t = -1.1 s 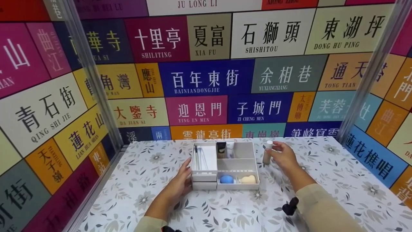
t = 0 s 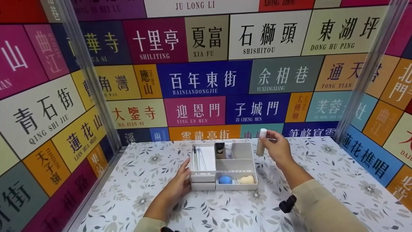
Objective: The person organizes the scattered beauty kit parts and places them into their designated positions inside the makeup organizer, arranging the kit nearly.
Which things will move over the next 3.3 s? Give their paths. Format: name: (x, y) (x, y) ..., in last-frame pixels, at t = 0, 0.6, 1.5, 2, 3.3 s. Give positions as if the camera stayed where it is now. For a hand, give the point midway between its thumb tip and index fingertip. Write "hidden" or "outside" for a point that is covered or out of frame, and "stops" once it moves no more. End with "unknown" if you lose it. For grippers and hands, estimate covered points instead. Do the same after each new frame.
beige foundation bottle with white cap: (261, 142) (248, 142) (243, 150) stops
right hand: (266, 132) (252, 130) (247, 139) (246, 142) (256, 142)

